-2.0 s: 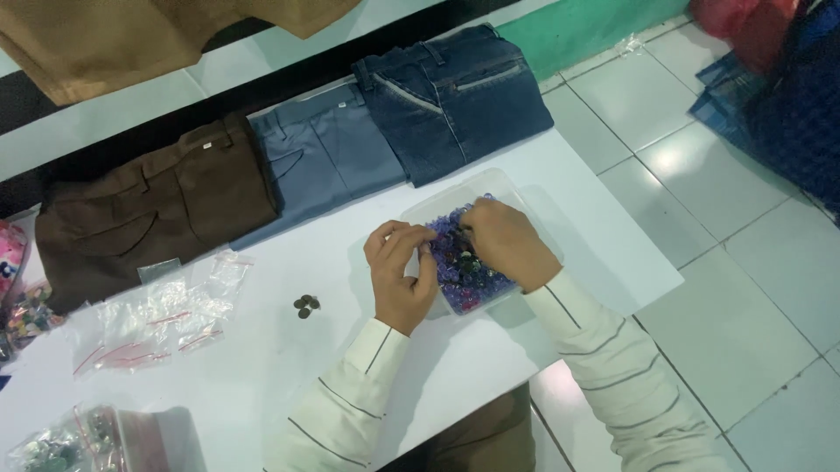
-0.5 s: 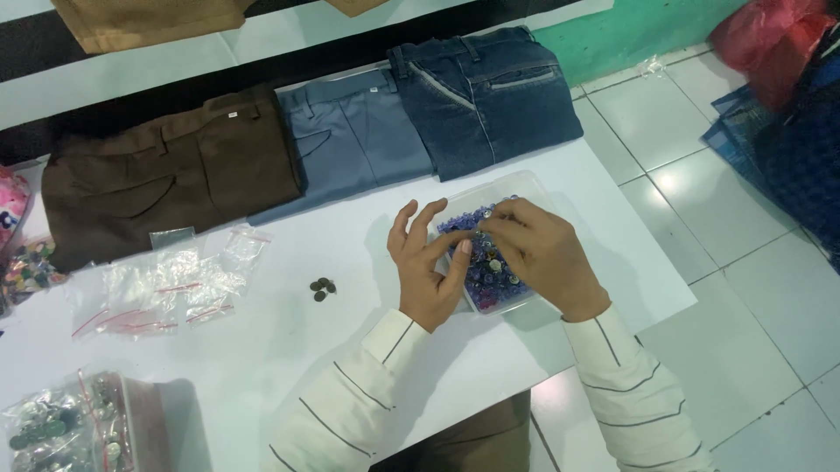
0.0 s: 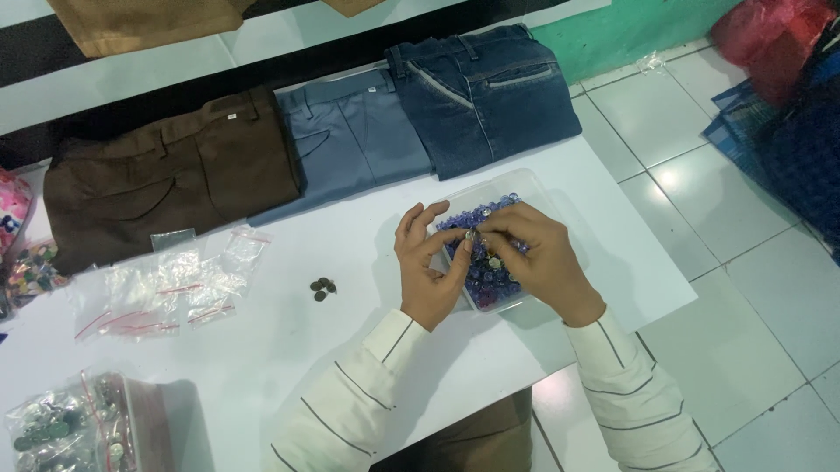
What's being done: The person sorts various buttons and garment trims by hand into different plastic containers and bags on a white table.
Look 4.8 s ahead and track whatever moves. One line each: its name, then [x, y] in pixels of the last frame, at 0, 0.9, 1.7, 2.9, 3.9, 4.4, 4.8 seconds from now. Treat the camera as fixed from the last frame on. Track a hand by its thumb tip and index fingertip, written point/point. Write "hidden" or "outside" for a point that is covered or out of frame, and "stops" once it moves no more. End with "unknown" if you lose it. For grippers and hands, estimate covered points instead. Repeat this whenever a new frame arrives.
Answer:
left hand: [467, 240]/[471, 235] [463, 238]/[472, 240] [452, 238]/[455, 250] [443, 253]/[449, 263] [308, 324]/[309, 326] [307, 318]/[307, 319] [303, 320]/[302, 312]
right hand: [484, 235]/[474, 228] [486, 238]/[473, 234] [487, 238]/[478, 230] [469, 249]/[467, 247] [331, 323]/[331, 322] [328, 314]/[328, 312] [337, 314]/[334, 303]

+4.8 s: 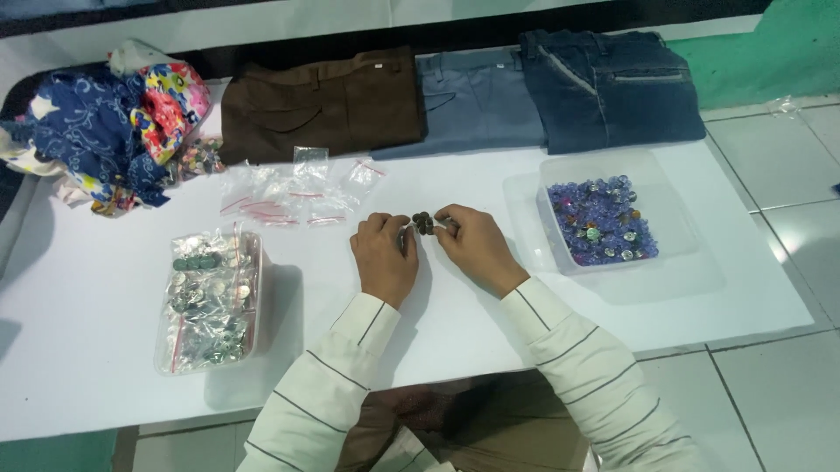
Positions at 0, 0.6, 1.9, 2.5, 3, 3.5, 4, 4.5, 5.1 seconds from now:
left hand: [408, 231]/[407, 225] [415, 237]/[410, 232] [603, 231]/[588, 243] [579, 214]/[598, 204] [556, 199]/[579, 188] [571, 199]/[586, 187] [580, 192]/[583, 183] [558, 178]/[566, 171] [559, 179]/[569, 173]
right hand: [439, 230]/[437, 224] [442, 237]/[435, 227] [639, 223]/[645, 269] [646, 198]/[619, 203] [600, 217]/[594, 202] [604, 192]/[602, 181] [588, 187]/[583, 176] [578, 208]/[565, 198] [591, 201]/[585, 195]

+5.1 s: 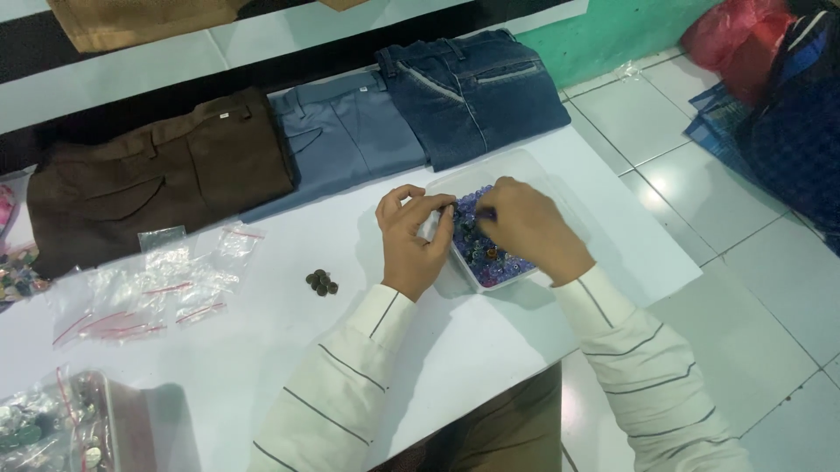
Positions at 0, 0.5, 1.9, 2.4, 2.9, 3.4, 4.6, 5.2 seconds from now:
left hand: [448, 208]/[455, 199] [449, 208]/[455, 200] [318, 317]/[322, 308] [318, 314]/[317, 299] [319, 313]/[310, 298] [324, 311]/[319, 303] [313, 310]/[306, 292] [242, 276]/[242, 274]
right hand: [487, 218]/[480, 212] [493, 208]/[485, 202] [344, 305]/[335, 299] [329, 306]/[325, 301] [336, 304]/[331, 283] [333, 308]/[338, 291] [330, 312]/[329, 281] [343, 309]/[337, 284]

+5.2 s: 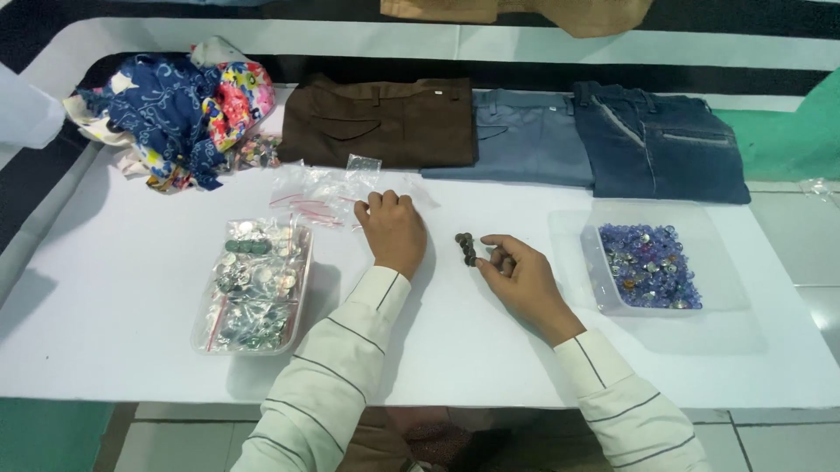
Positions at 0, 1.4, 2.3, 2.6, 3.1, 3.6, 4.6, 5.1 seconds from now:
small clear zip bag with red seal: [416, 195] [464, 198] [466, 201] [464, 199] [477, 202] [451, 196] [457, 205] [446, 194]
left hand: [405, 213]/[406, 211] [475, 203]/[466, 198] [470, 201]/[466, 207] [460, 212]/[463, 179] [480, 227]/[484, 180] [465, 198]/[455, 169] [471, 209]/[461, 182] [460, 197]/[449, 172]
right hand: [482, 267]/[483, 247] [472, 203]/[465, 195] [475, 210]/[467, 191] [480, 202]/[476, 187] [488, 198]/[486, 182] [495, 193]/[479, 186] [498, 184]/[493, 176] [479, 204]/[474, 195]

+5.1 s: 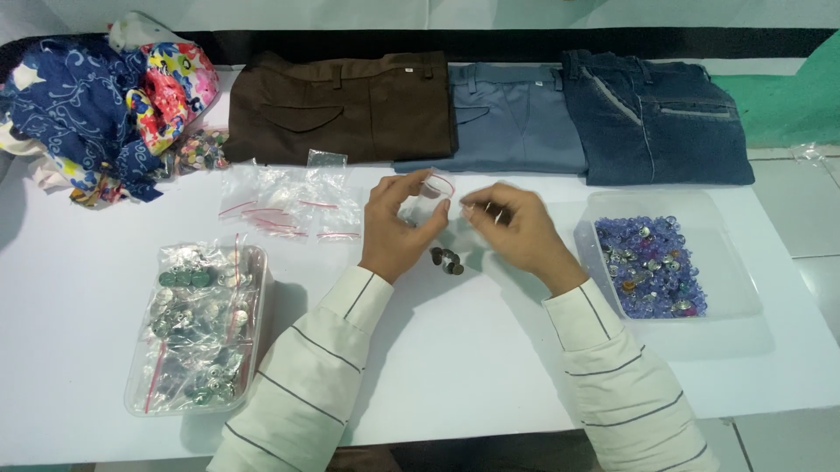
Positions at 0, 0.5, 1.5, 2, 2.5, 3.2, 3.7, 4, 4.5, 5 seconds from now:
small clear zip bag with red seal: [428, 198] [423, 196] [429, 200] [452, 215] [452, 211] [429, 202] [416, 193] [415, 195] [446, 216] [413, 197]
bunch of dark round buttons: [448, 261] [445, 260] [449, 258] [449, 258] [449, 258] [449, 258] [442, 257] [440, 254] [441, 231] [407, 211]
left hand: [445, 203]/[431, 174] [441, 200]/[428, 173] [446, 203]/[434, 175] [469, 224]/[456, 190] [469, 221]/[458, 189] [450, 204]/[432, 170] [437, 198]/[417, 165] [438, 200]/[418, 169] [465, 224]/[454, 185] [432, 196]/[416, 164]
right hand: [467, 210]/[461, 200] [445, 278]/[462, 256] [470, 254]/[456, 242] [493, 178]/[499, 163] [471, 193]/[466, 181] [464, 207]/[456, 190] [426, 273]/[425, 253] [454, 259]/[443, 252] [478, 194]/[475, 179] [452, 240]/[438, 217]

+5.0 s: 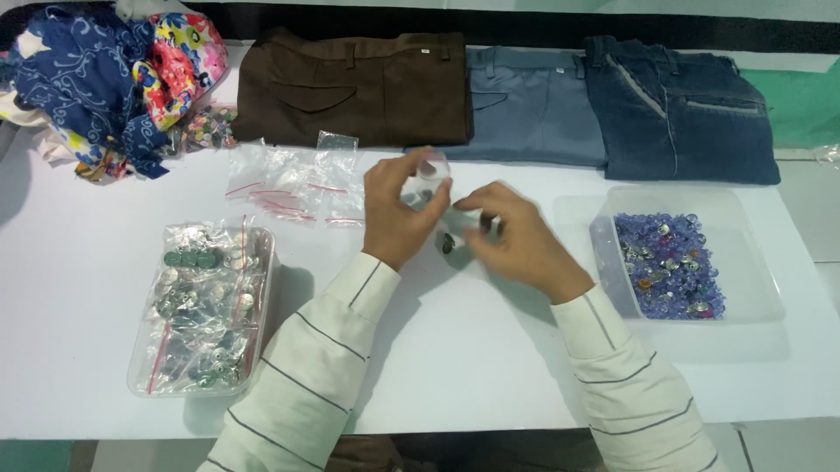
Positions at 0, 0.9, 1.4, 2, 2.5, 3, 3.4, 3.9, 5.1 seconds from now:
small clear zip bag with red seal: [427, 184] [455, 201] [460, 206] [467, 218] [468, 237] [476, 247] [462, 247] [466, 243] [415, 367]
bunch of dark round buttons: [420, 198] [446, 213] [454, 219] [460, 212] [456, 263] [473, 266] [455, 266] [463, 269] [423, 394]
left hand: [447, 183]/[432, 150] [474, 208]/[463, 170] [484, 217]/[473, 178] [461, 215]/[484, 200] [463, 224]/[478, 222] [467, 222]/[473, 224] [460, 217]/[471, 210] [461, 242]/[460, 209] [419, 379]/[417, 353]
right hand: [466, 230]/[453, 206] [499, 181]/[491, 175] [480, 192]/[480, 182] [466, 230]/[472, 232] [478, 227]/[480, 235] [488, 215]/[489, 221] [480, 228]/[482, 227] [484, 231]/[489, 235] [419, 336]/[421, 332]

